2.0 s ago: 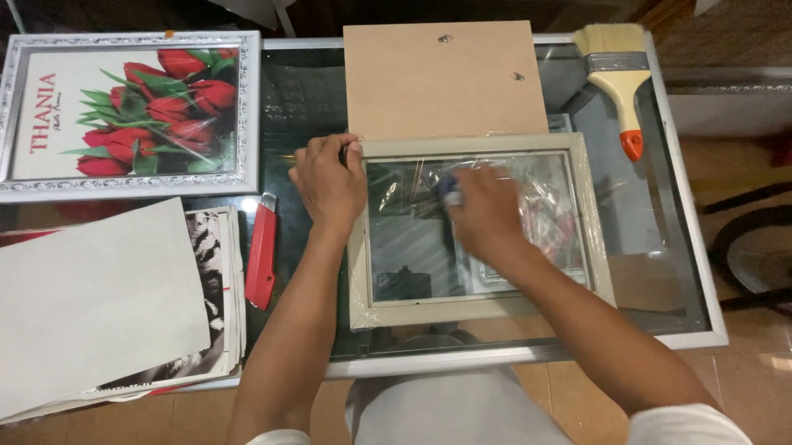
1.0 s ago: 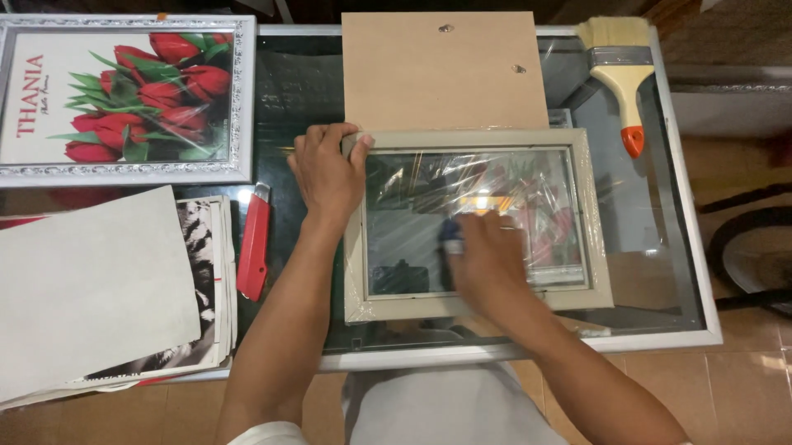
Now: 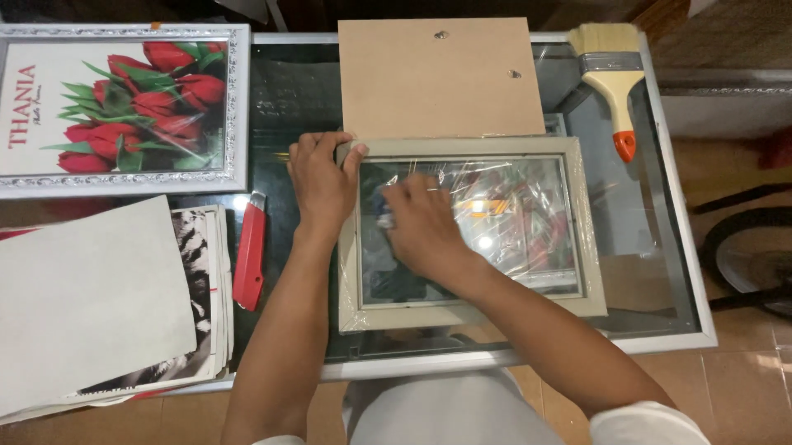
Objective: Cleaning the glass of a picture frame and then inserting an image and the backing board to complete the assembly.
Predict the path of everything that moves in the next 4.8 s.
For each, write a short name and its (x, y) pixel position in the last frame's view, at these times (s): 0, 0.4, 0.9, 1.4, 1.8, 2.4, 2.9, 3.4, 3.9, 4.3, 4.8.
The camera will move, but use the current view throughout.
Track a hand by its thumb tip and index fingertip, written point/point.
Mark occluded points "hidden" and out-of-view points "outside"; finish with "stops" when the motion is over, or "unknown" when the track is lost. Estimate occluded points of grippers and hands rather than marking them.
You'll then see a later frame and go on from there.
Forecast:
blue denim rag: (385, 208) (509, 180) (454, 186) (390, 196) (543, 183) (374, 197) (505, 206) (502, 189) (364, 203) (543, 185) (452, 241)
left hand: (363, 149)/(350, 143) (364, 149)/(350, 145) (360, 148)/(350, 144) (356, 146)/(347, 142) (357, 148)/(350, 143) (351, 147)/(349, 143) (348, 144)/(349, 142) (351, 145)/(350, 144) (349, 147)/(347, 145) (347, 146)/(346, 142) (443, 218)/(464, 187)
right hand: (390, 228)/(386, 196) (501, 198)/(514, 174) (457, 207)/(457, 175) (391, 215)/(394, 186) (541, 203)/(549, 175) (390, 208)/(374, 187) (502, 223)/(510, 193) (502, 209)/(507, 178) (372, 214)/(369, 179) (538, 205)/(549, 175) (469, 209)/(450, 202)

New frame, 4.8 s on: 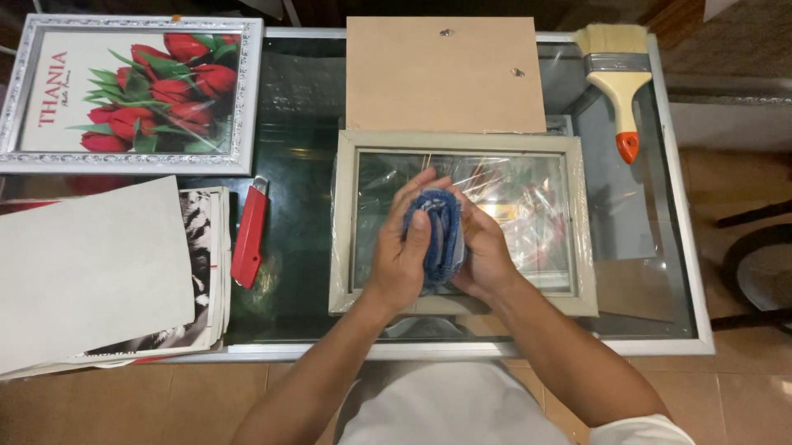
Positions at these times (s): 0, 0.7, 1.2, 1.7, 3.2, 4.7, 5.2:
blue denim rag: (437, 235) (384, 170) (509, 183) (481, 192) (498, 188) (531, 190) (528, 191)
beige picture frame with glass: (462, 221) (456, 225) (449, 225) (449, 225) (452, 225) (463, 240) (463, 240)
left hand: (424, 210)/(449, 182) (385, 192)/(363, 168) (493, 188)/(493, 183) (466, 193)/(460, 191) (478, 195)/(495, 167) unknown
right hand: (457, 205)/(440, 197) (554, 160)/(563, 141) (557, 169)/(558, 140) (555, 168)/(557, 140) (555, 168)/(558, 138) (525, 210)/(545, 175) (524, 212)/(544, 176)

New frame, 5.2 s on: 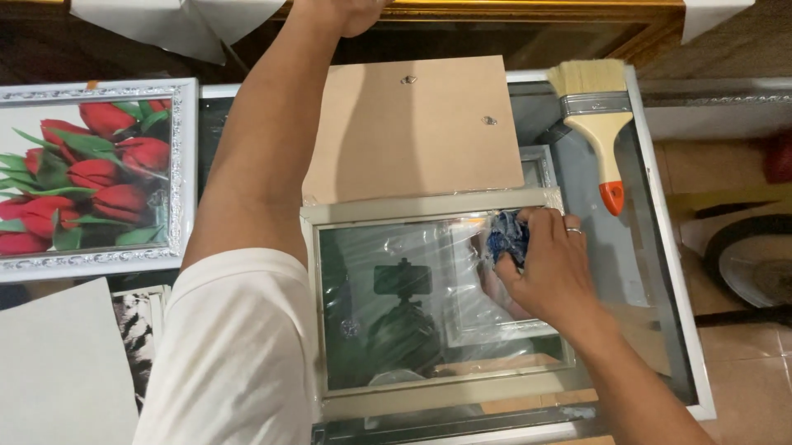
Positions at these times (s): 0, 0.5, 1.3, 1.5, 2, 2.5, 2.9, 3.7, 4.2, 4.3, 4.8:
blue denim rag: (507, 237) (507, 237) (530, 251) (430, 272) (515, 239) (468, 250) (475, 273) (531, 239) (329, 231) (327, 227) (351, 292)
beige picture frame with glass: (443, 300) (443, 300) (441, 291) stops
right hand: (505, 260)/(523, 221) (508, 258)/(523, 216) (508, 277)/(509, 244) (409, 291)/(425, 262) (507, 265)/(507, 237) (487, 258)/(482, 239) (476, 293)/(453, 277) (520, 259)/(516, 230) (336, 246)/(318, 232) (331, 242)/(318, 231) (359, 311)/(346, 298)

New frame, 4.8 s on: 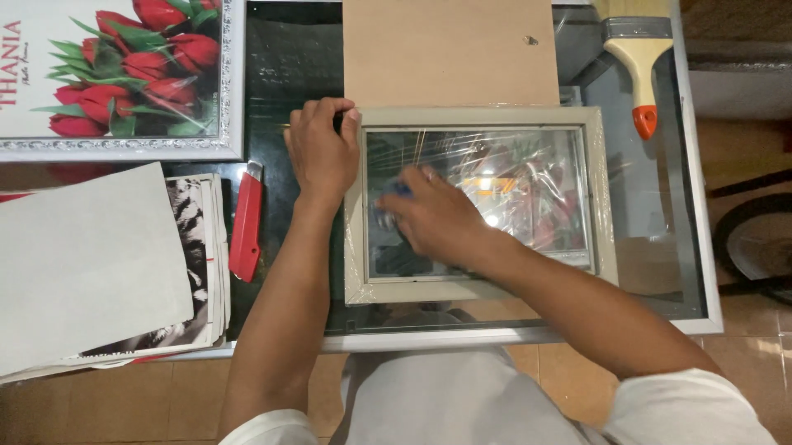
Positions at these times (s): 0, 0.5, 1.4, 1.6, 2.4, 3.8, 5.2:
blue denim rag: (394, 201) (525, 159) (400, 241) (546, 243) (559, 216) (563, 157) (385, 184)
right hand: (401, 219)/(388, 207) (534, 170)/(526, 154) (422, 256)/(395, 250) (570, 272)/(533, 256) (552, 231)/(549, 205) (554, 172)/(563, 157) (384, 204)/(378, 183)

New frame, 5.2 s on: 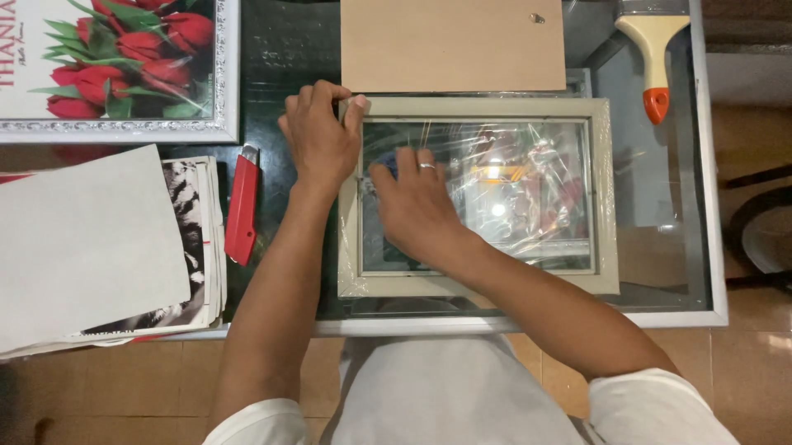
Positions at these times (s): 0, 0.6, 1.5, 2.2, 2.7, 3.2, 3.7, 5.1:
blue denim rag: (382, 171) (544, 191) (542, 224) (550, 204) (373, 122) (387, 170) (489, 126) (573, 255)
right hand: (381, 192)/(375, 169) (550, 221)/(537, 186) (572, 248)/(540, 237) (556, 231)/(544, 212) (383, 138)/(371, 128) (398, 189)/(382, 175) (499, 149)/(479, 134) (601, 273)/(569, 252)

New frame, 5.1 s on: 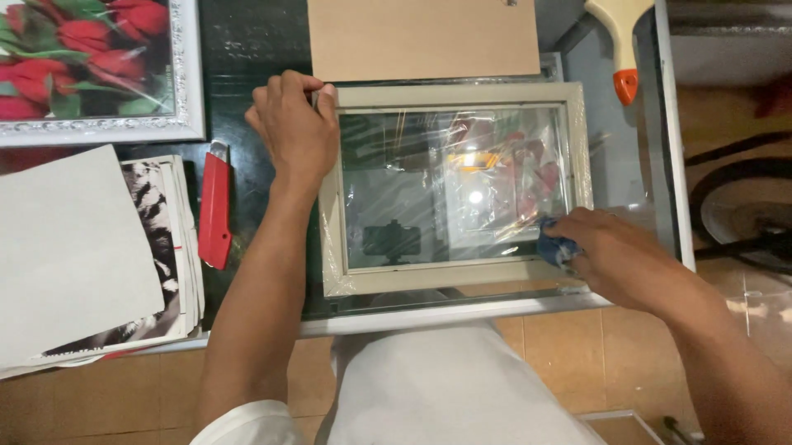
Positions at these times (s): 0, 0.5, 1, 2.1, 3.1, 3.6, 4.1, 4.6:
blue denim rag: (557, 244) (391, 258) (441, 236) (686, 175) stops
beige picture frame with glass: (455, 187) (457, 186) (459, 183) (453, 182) (440, 181) stops
wide paintbrush with orange-tipped handle: (619, 12) (619, 12) (619, 12) (619, 12) outside (438, 147) (374, 151) (644, 182)
left hand: (324, 89)/(318, 89) (326, 93)/(318, 90) (329, 90)/(318, 90) (23, 235)/outside (378, 273)/(311, 201) (391, 295)/(301, 207) (392, 286)/(301, 207) (391, 288)/(301, 207)
right hand: (583, 259)/(551, 240) (424, 259)/(389, 255) (462, 239)/(440, 240) (552, 184)/(567, 136) (636, 44)/(650, 17) (505, 144)/(491, 129) (447, 146)/(433, 126) (712, 191)/(687, 173)

